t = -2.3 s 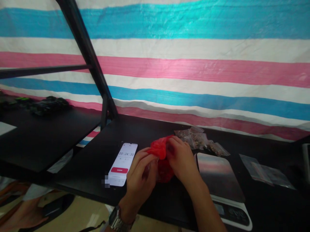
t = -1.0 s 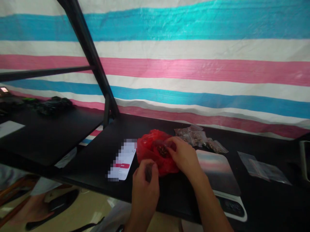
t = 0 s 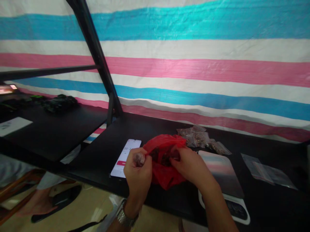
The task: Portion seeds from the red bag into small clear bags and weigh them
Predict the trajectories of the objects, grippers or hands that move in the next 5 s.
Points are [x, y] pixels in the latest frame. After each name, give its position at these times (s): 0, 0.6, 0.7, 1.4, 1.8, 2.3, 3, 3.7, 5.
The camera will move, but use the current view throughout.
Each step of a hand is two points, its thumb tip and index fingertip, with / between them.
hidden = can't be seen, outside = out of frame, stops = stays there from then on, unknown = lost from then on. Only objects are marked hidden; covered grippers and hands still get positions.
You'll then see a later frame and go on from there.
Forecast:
red plastic bag of seeds: [164, 160] [159, 158] [160, 158] [167, 159] [168, 162] [171, 163] [172, 165] stops
small clear zip bag: [139, 159] [136, 159] [135, 159] [144, 164] [142, 162] [150, 160] [159, 159] [152, 158] [167, 159]
small clear measuring cup: [173, 155] [161, 152] [162, 151] [167, 157] [164, 162] [168, 154] [172, 155] [171, 171] [176, 153]
left hand: [148, 156]/[147, 155] [146, 160]/[142, 159] [146, 158]/[141, 158] [153, 161]/[149, 159] [151, 157]/[147, 158] [159, 153]/[151, 147] [167, 154]/[155, 152] [149, 143]/[144, 144] [178, 156]/[173, 150]
right hand: [173, 158]/[171, 156] [160, 154]/[157, 150] [163, 153]/[160, 149] [168, 160]/[161, 157] [163, 166]/[159, 162] [169, 152]/[166, 151] [173, 155]/[172, 153] [171, 171]/[167, 169] [180, 158]/[174, 151]

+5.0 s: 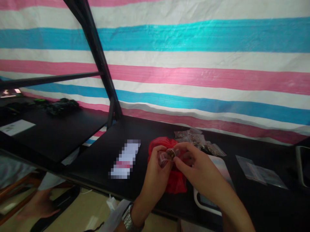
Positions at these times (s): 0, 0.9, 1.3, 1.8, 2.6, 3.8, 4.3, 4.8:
small clear zip bag: [164, 159] [166, 158] [169, 160] [170, 165] [170, 164] [143, 154] [149, 163] [146, 159]
small clear measuring cup: [171, 153] [170, 150] [171, 149] [171, 150] [173, 150] [169, 160] [163, 152] [163, 155]
left hand: [173, 157]/[169, 151] [174, 158]/[172, 147] [176, 162]/[175, 146] [173, 156]/[176, 143] [173, 156]/[180, 146] [134, 142]/[139, 133] [151, 154]/[152, 153] [144, 144]/[147, 146]
right hand: [174, 158]/[170, 151] [175, 157]/[167, 147] [177, 155]/[170, 146] [177, 157]/[169, 147] [180, 158]/[172, 147] [173, 165]/[171, 157] [165, 153]/[160, 148] [166, 156]/[162, 152]

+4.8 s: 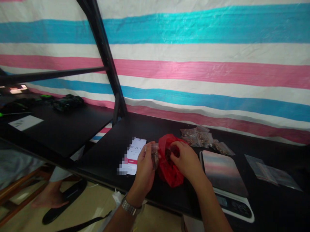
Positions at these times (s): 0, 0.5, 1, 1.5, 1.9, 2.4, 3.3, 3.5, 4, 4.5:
red plastic bag of seeds: [171, 160] [174, 166] [176, 160] [174, 162] [171, 164] [172, 165] [175, 162] [171, 163] stops
small clear zip bag: [155, 156] [157, 158] [160, 157] [157, 154] [153, 152] [154, 164] [156, 166] [155, 163] [164, 159] [171, 155]
small clear measuring cup: [170, 152] [175, 156] [177, 149] [173, 152] [171, 153] [172, 156] [173, 156] [170, 155] [174, 147] [181, 145]
left hand: [153, 141]/[155, 143] [158, 143]/[158, 146] [159, 142]/[161, 147] [155, 139]/[155, 144] [151, 139]/[152, 144] [155, 150]/[154, 155] [156, 149]/[156, 155] [155, 146]/[155, 153] [176, 159]/[165, 144] [180, 151]/[174, 146]
right hand: [173, 153]/[170, 149] [176, 159]/[172, 155] [177, 152]/[175, 148] [175, 155]/[170, 150] [174, 154]/[171, 151] [174, 160]/[170, 157] [173, 159]/[169, 154] [168, 158]/[164, 154] [178, 146]/[176, 144] [186, 149]/[183, 142]

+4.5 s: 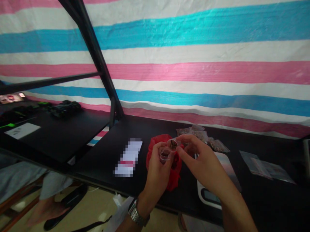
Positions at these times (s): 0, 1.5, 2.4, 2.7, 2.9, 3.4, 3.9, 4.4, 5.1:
red plastic bag of seeds: [165, 162] [165, 162] [163, 163] [163, 160] [164, 163] [168, 165] [173, 163] [169, 160] [168, 161]
small clear zip bag: [165, 155] [145, 165] [144, 169] [143, 168] [145, 167] [146, 164] [155, 167] [143, 161] [144, 163]
small clear measuring cup: [172, 144] [169, 143] [164, 159] [164, 155] [160, 160] [167, 158] [167, 159] [166, 158] [165, 158]
left hand: [173, 150]/[168, 145] [154, 155]/[148, 150] [149, 168]/[151, 159] [148, 171]/[151, 158] [149, 170]/[151, 158] [152, 161]/[153, 153] [158, 168]/[160, 156] [151, 159]/[149, 154] [153, 160]/[151, 157]
right hand: [177, 148]/[175, 141] [174, 148]/[168, 142] [165, 163]/[160, 160] [166, 158]/[160, 154] [162, 164]/[155, 159] [168, 162]/[166, 155] [169, 163]/[166, 157] [166, 160]/[165, 155] [164, 163]/[162, 159]

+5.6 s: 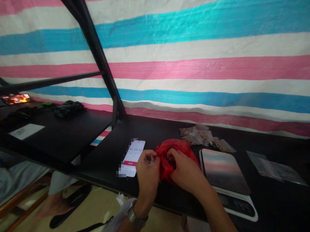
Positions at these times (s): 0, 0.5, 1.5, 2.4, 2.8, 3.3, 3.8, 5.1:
small clear zip bag: [150, 160] [159, 168] [155, 168] [154, 167] [155, 167] [154, 166] [149, 160] [170, 159]
small clear measuring cup: [171, 160] [174, 155] [173, 156] [171, 156] [171, 156] [170, 154] [170, 152] [185, 152]
left hand: [158, 157]/[155, 155] [168, 165]/[168, 166] [164, 160]/[160, 160] [162, 159]/[156, 159] [163, 160]/[157, 158] [163, 157]/[155, 156] [159, 153]/[153, 152] [171, 153]/[164, 141]
right hand: [172, 170]/[167, 161] [173, 157]/[172, 154] [174, 161]/[171, 156] [170, 161]/[170, 157] [171, 157]/[168, 156] [169, 156]/[171, 155] [172, 151]/[173, 152] [188, 150]/[188, 151]

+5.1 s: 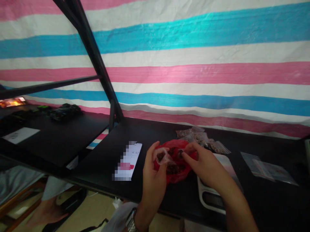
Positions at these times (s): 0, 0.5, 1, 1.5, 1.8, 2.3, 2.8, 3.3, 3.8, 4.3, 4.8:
red plastic bag of seeds: [174, 161] [174, 161] [174, 161] [174, 161] [174, 161] [167, 155] [169, 153] [170, 153] [169, 153] [163, 151] [167, 151]
small clear zip bag: [165, 162] [168, 161] [160, 158] [178, 192] [153, 169] [157, 165] stops
small clear measuring cup: [180, 155] [170, 150] [175, 143] [181, 163] [181, 162] [176, 158] [175, 157] [176, 157] [177, 156] [172, 155] [175, 155]
left hand: [166, 155]/[159, 143] [172, 160]/[166, 144] [165, 153]/[159, 143] [186, 188]/[179, 175] [161, 164]/[154, 156] [162, 156]/[158, 152] [164, 154]/[159, 151] [165, 154]/[160, 151] [163, 158]/[160, 154] [162, 157]/[160, 153] [164, 159]/[163, 154]
right hand: [184, 152]/[183, 153] [174, 156]/[171, 149] [177, 149]/[176, 143] [184, 168]/[180, 165] [180, 164]/[180, 161] [174, 158]/[175, 159] [173, 158]/[172, 158] [175, 156]/[175, 157] [176, 156]/[177, 155] [171, 156]/[170, 155] [173, 155]/[174, 153]

